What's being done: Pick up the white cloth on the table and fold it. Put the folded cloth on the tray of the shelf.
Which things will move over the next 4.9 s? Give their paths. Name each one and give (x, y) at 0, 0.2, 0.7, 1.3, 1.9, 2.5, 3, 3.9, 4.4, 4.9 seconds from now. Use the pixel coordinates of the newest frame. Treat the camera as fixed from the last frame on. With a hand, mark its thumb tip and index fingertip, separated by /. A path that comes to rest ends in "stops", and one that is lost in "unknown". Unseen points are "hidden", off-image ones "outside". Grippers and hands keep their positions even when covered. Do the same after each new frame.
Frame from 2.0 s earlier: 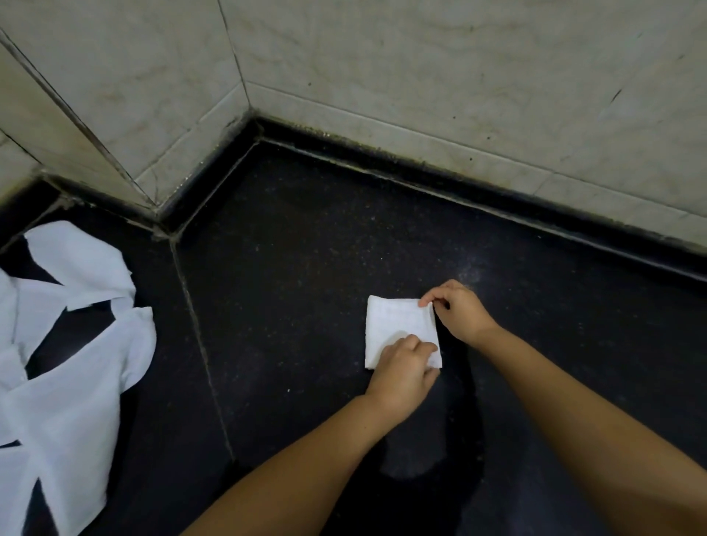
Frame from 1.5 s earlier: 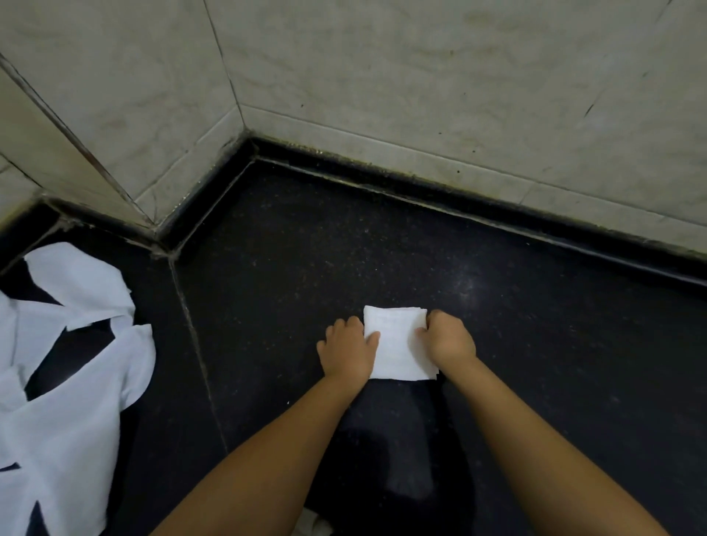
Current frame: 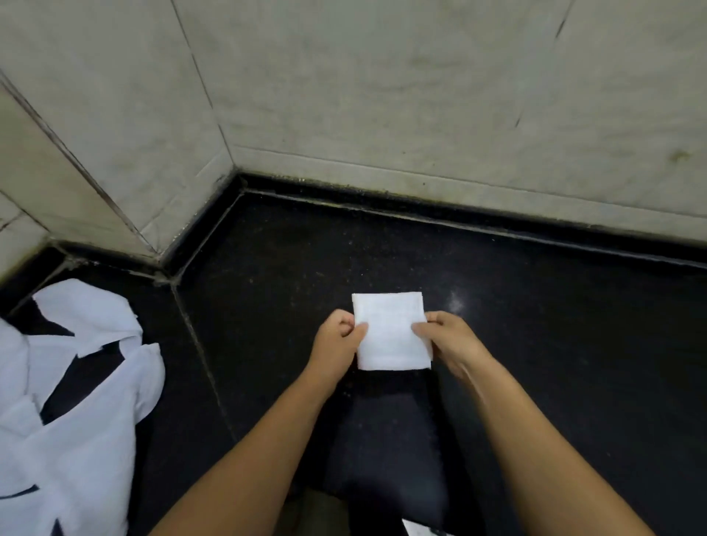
white cloth: (391, 330) (422, 371) outside hidden hidden outside outside hidden hidden hidden
left hand: (364, 324)/(358, 331) (387, 359)/(383, 366) (628, 489)/(618, 498) outside unknown
right hand: (414, 329)/(410, 325) (449, 372)/(441, 363) outside unknown

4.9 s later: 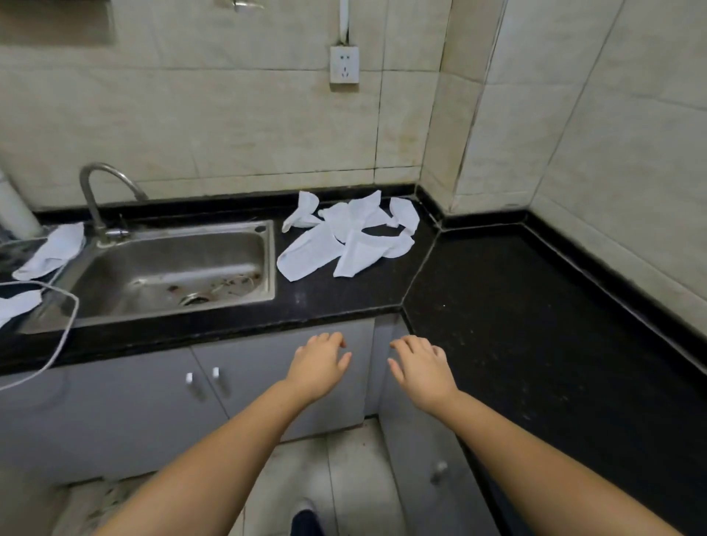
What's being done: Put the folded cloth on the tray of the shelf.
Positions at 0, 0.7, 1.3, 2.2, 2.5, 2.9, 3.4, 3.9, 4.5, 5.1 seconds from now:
white cloth: (369, 249) (369, 249) (375, 242) (465, 289) (481, 307) (474, 310) (473, 319) (471, 321) (470, 322) (460, 302)
left hand: (348, 349)/(342, 342) (335, 276)/(338, 268) (351, 241)/(352, 242) (433, 226)/(438, 230) (469, 248)/(472, 250) (448, 266)/(452, 267) (434, 278)/(440, 282) (427, 283)/(435, 287) (478, 349)/(486, 344) (438, 277)/(441, 276)
right hand: (390, 356)/(391, 342) (354, 271)/(350, 264) (366, 244)/(364, 247) (511, 256)/(506, 258) (542, 294)/(536, 291) (522, 309)/(519, 308) (503, 336)/(498, 331) (487, 341)/(484, 340) (515, 328)/(519, 332) (468, 272)/(467, 273)

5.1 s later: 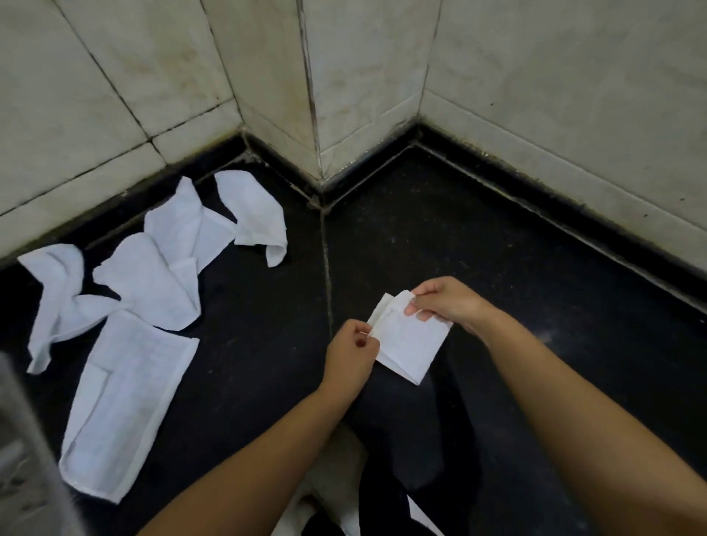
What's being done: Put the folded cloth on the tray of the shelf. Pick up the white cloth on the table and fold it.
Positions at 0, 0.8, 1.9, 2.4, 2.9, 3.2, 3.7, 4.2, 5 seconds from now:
white cloth: (408, 337) (404, 340) (444, 405) outside hidden hidden hidden hidden hidden
left hand: (371, 340)/(374, 334) (387, 314)/(366, 300) (414, 375)/(411, 379) outside unknown
right hand: (409, 307)/(405, 303) (446, 338)/(448, 356) (485, 404)/(481, 401) outside unknown

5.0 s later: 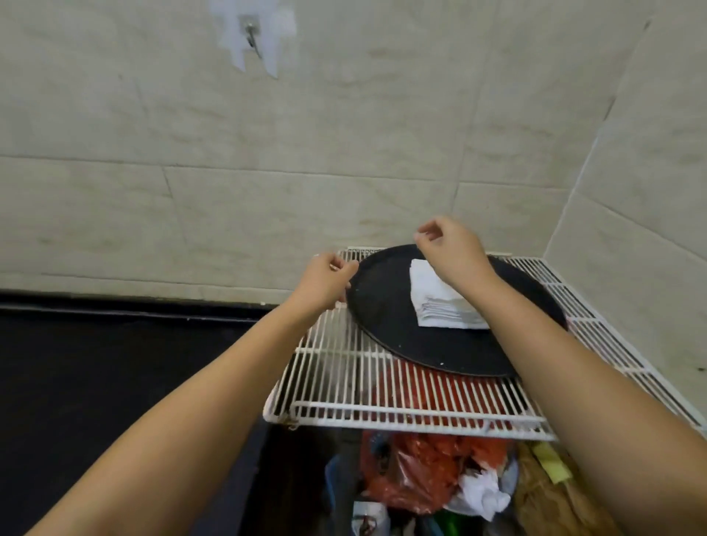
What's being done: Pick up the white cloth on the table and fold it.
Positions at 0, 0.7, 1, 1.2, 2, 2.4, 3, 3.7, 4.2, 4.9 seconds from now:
left hand: (354, 260)/(348, 273) outside outside outside outside outside outside outside outside outside
right hand: (417, 233)/(419, 231) outside outside outside outside outside outside outside outside outside

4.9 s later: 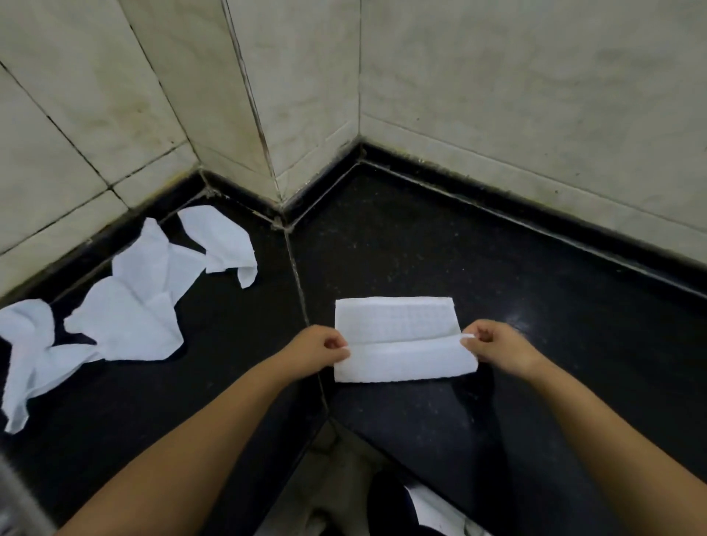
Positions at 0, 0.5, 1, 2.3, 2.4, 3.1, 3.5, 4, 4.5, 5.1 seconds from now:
white cloth: (402, 340) (399, 325) (394, 326) (430, 320) (430, 321) (432, 324) (435, 320) (469, 427) outside hidden
left hand: (349, 351)/(349, 354) (344, 296)/(344, 296) (344, 339)/(325, 339) (451, 337)/(454, 332) (453, 342)/(456, 337) (406, 313)/(399, 314) (417, 311)/(415, 312) (444, 398)/(453, 402) outside unknown
right hand: (461, 341)/(462, 346) (448, 296)/(447, 296) (351, 293)/(345, 283) (460, 299)/(449, 299) (462, 302)/(450, 304) (454, 324)/(456, 325) (451, 325)/(453, 327) (499, 436)/(488, 414) outside unknown

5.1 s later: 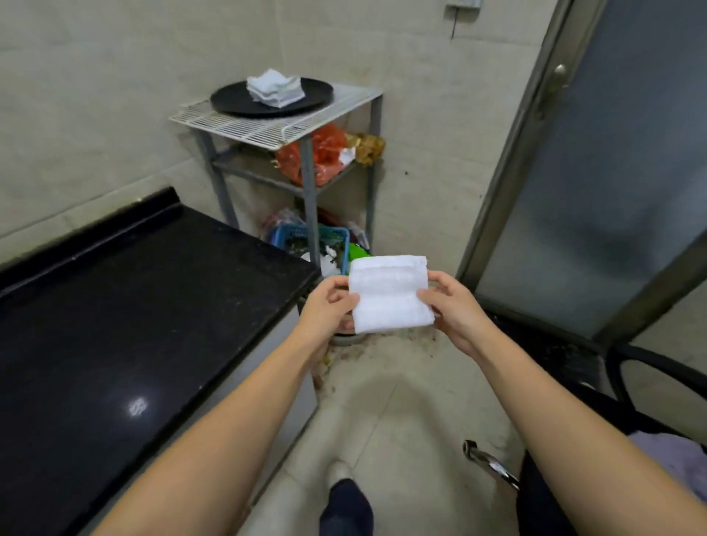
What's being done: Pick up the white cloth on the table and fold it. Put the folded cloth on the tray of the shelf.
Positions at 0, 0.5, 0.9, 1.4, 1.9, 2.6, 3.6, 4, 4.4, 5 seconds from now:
white cloth: (390, 294) (350, 120) (290, 59) (276, 75) (285, 71) hidden hidden hidden hidden hidden
left hand: (357, 297)/(359, 288) (326, 121)/(326, 115) (271, 70)/(270, 64) (262, 90)/(258, 87) (238, 79)/(232, 78) (105, 436)/(71, 456) unknown
right hand: (417, 292)/(413, 279) (367, 118)/(366, 109) (300, 58)/(297, 54) (284, 81)/(282, 81) (258, 52)/(249, 51) (126, 379)/(95, 381) unknown

